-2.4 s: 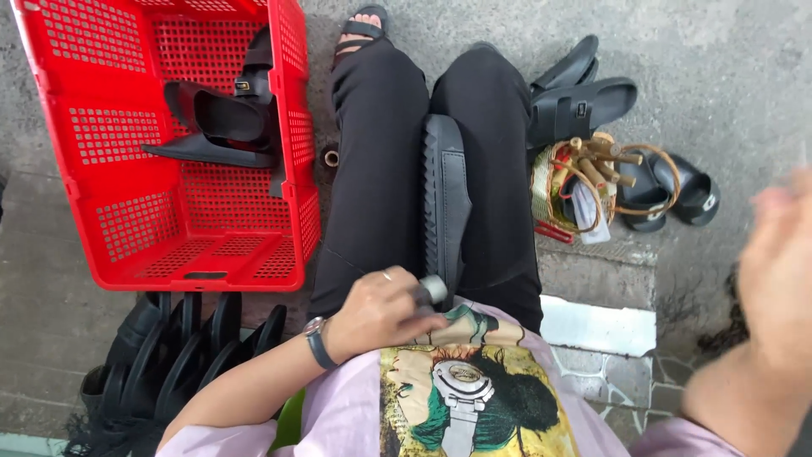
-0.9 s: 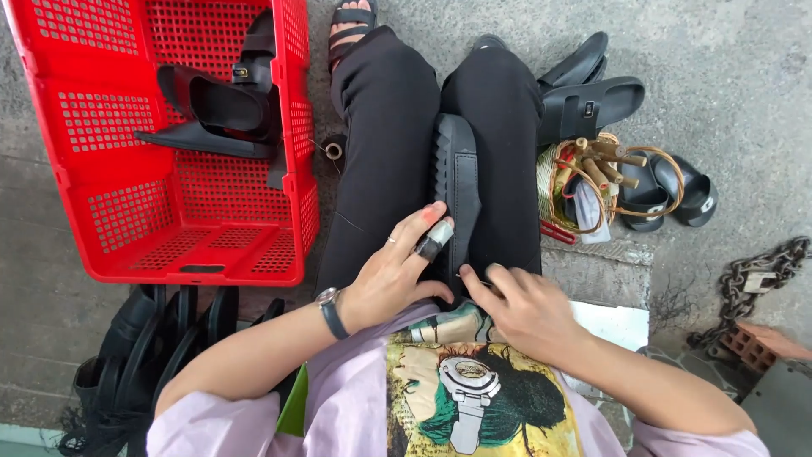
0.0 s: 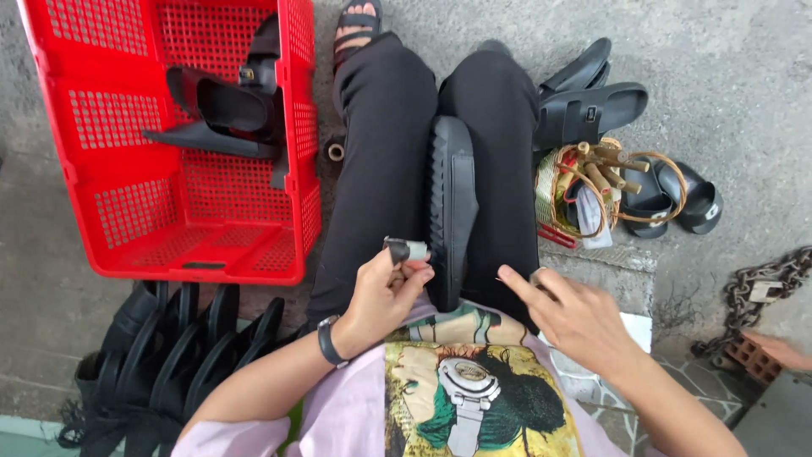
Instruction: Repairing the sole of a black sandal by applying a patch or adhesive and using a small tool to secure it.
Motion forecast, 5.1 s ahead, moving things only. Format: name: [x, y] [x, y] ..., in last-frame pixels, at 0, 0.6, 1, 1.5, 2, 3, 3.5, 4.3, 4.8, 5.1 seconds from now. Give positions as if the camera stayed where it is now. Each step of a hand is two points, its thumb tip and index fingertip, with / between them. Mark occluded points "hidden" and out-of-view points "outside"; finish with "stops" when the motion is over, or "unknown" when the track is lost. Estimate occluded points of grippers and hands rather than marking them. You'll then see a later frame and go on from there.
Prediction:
awl with pale wooden handle: [535, 281] [508, 283] [489, 284] [514, 298] [505, 327] outside [553, 244] [557, 242] stops
awl with brown wooden handle: hidden hidden hidden hidden hidden hidden hidden [557, 229] [557, 229] [539, 232]
thin black thread: hidden hidden [351, 285] [372, 266] hidden hidden [500, 249] stops
left hand: [430, 273]/[428, 258] [438, 283]/[436, 260] [435, 286]/[430, 276] [461, 320]/[449, 319] [487, 348]/[478, 337] [470, 246]/[463, 190] [473, 183]/[453, 135] stops
right hand: [532, 298]/[500, 279] [478, 293]/[457, 272] [487, 300]/[463, 280] [492, 306]/[487, 276] [496, 334]/[485, 323] outside [563, 250]/[540, 234] [526, 233]/[516, 224] [544, 274]/[537, 268] [506, 231]/[507, 216]

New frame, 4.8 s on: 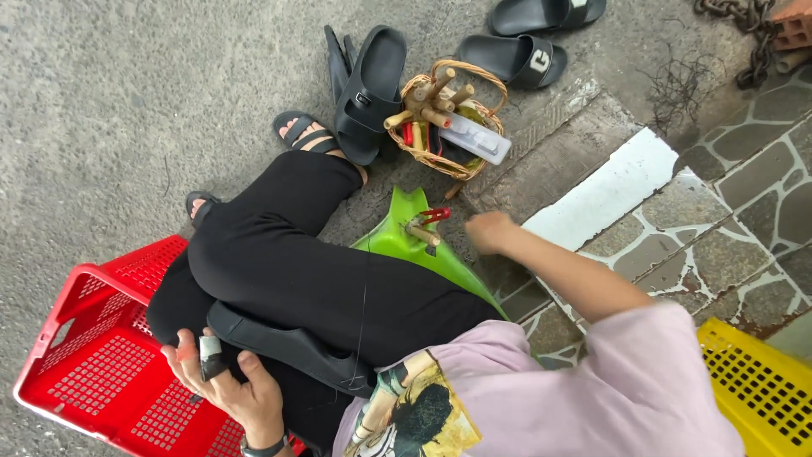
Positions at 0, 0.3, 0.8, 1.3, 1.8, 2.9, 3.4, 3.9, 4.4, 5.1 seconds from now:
black slide sandal with ridged sole: [289, 347] [289, 347] [289, 347] [289, 347] [289, 347] [289, 347] [289, 347] [292, 330] [294, 330] [284, 332]
awl with brown wooden handle: [453, 190] [453, 199] [453, 210] [508, 237] [350, 385] [348, 377] [338, 374] [346, 365] [348, 362] [355, 351]
thin black thread: [363, 315] [363, 315] [363, 315] [363, 315] hidden hidden [282, 403] [222, 417] hidden hidden
left hand: [240, 355]/[208, 336] [240, 353]/[208, 334] [240, 352]/[210, 333] [238, 365]/[202, 357] [360, 423]/[283, 393] [181, 386]/[208, 379] [240, 413]/[195, 404] [334, 409]/[262, 381] [339, 403]/[271, 374] [311, 448]/[306, 437]
right hand: [479, 234]/[473, 232] [445, 211]/[437, 198] [458, 219]/[451, 206] [489, 217]/[475, 198] [353, 402]/[319, 399] [349, 381]/[332, 390] [347, 379]/[315, 379] [354, 379]/[324, 377] [358, 375]/[325, 372] [356, 372]/[354, 360]

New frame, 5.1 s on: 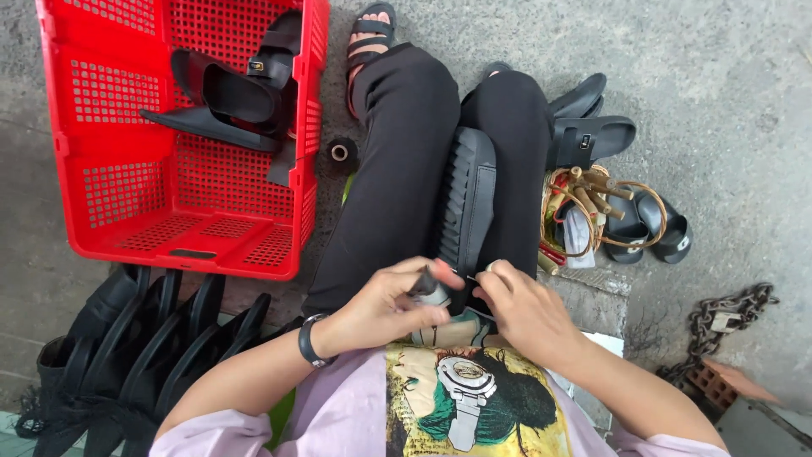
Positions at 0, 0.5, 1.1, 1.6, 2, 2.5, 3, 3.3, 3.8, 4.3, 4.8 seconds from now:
awl with brown wooden handle: [485, 282] [488, 282] [518, 307] [518, 306] [517, 306] [500, 271] [482, 269] [475, 276] [550, 283] [544, 266] [489, 301]
thin black thread: hidden [360, 278] [372, 266] [499, 265] [473, 255] [431, 240] [366, 192] [371, 205] [380, 229] [389, 255] [381, 255]
left hand: [448, 315]/[441, 302] [448, 299]/[437, 292] [471, 298]/[449, 307] [464, 309]/[432, 294] [458, 249]/[469, 269] [419, 211]/[423, 167] [459, 287]/[457, 214] [451, 304]/[436, 289] [474, 288]/[449, 284] [462, 299]/[445, 308] [464, 304]/[443, 312]
right hand: [478, 296]/[481, 287] [482, 297]/[469, 276] [525, 323]/[497, 299] [621, 266]/[623, 265] [495, 303]/[484, 295] [503, 289]/[472, 264] [488, 288]/[466, 263] [471, 287]/[471, 263] [540, 302]/[510, 275] [557, 293]/[553, 270] [517, 303]/[502, 294]

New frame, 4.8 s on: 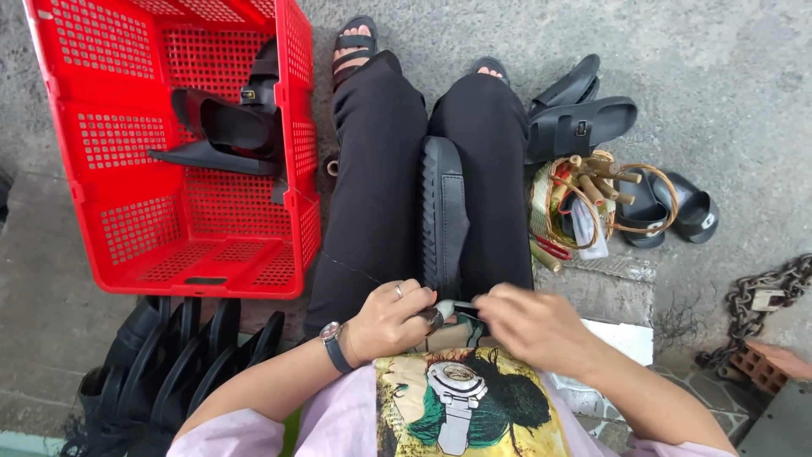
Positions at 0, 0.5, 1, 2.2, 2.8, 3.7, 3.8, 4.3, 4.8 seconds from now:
awl with brown wooden handle: [477, 306] [484, 295] [481, 285] [462, 271] [497, 280] hidden hidden hidden [603, 243]
thin black thread: [358, 272] [349, 273] hidden hidden [333, 269] hidden hidden hidden hidden
left hand: [445, 314]/[427, 322] [435, 293]/[419, 296] [398, 165]/[402, 196] [445, 292]/[426, 237] [440, 284]/[424, 266] [438, 262]/[447, 260] [437, 263]/[445, 259] [451, 319]/[481, 290] [530, 405]/[537, 324]
right hand: [505, 306]/[490, 298] [484, 310]/[473, 269] [479, 293]/[461, 264] [472, 281]/[461, 269] [493, 286]/[461, 268] unknown

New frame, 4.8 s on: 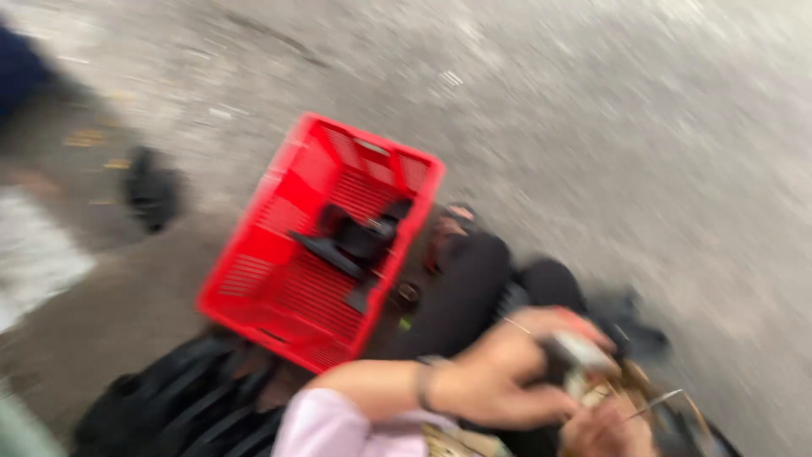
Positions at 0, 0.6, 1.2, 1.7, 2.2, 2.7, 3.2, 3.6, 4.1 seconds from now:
black slide sandal with ridged sole: [510, 305] [510, 305] [510, 305] [502, 329] [501, 321] [501, 325] [496, 333] [504, 332] [504, 332]
awl with brown wooden handle: [628, 416] [531, 426] [517, 382] [525, 384] [515, 376] [510, 377] [506, 375] [581, 397] [667, 395]
thin black thread: hidden hidden [482, 310] [448, 313] [416, 316] [409, 331] [401, 345] [522, 383] [431, 344]
left hand: [573, 407]/[583, 361] [479, 379]/[478, 390] [476, 265]/[468, 282] [493, 377]/[499, 317] [479, 375]/[476, 363] [493, 372]/[481, 333] [470, 368]/[470, 361] [501, 389]/[476, 378] [497, 396]/[471, 394]
right hand: [670, 416]/[647, 412] [514, 415]/[507, 401] [516, 390]/[507, 366] [527, 399]/[506, 372] [511, 388]/[504, 366] [519, 388]/[492, 367] [501, 390]/[493, 364] [564, 415]/[536, 386] [625, 400]/[621, 390]

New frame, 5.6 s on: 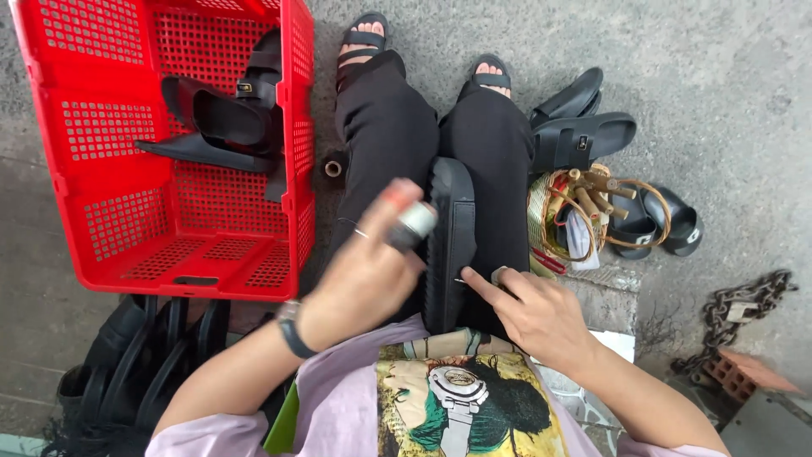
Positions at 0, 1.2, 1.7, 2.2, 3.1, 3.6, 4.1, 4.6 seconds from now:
awl with brown wooden handle: [495, 282] [514, 290] [507, 293] [506, 316] [493, 277] [475, 277] [500, 274] [482, 273]
left hand: [431, 261]/[424, 213] [452, 293]/[439, 262] [459, 312]/[439, 321] [442, 287]/[423, 302] [452, 289]/[447, 221] [430, 298]/[443, 293] [446, 292]/[423, 265] [452, 292]/[425, 260]
right hand: [499, 293]/[468, 273] [519, 302]/[487, 275] [531, 287]/[519, 269] [489, 310]/[475, 287] [499, 289]/[468, 266] [472, 285]/[466, 259] [505, 288]/[469, 265] [490, 286]/[464, 264]

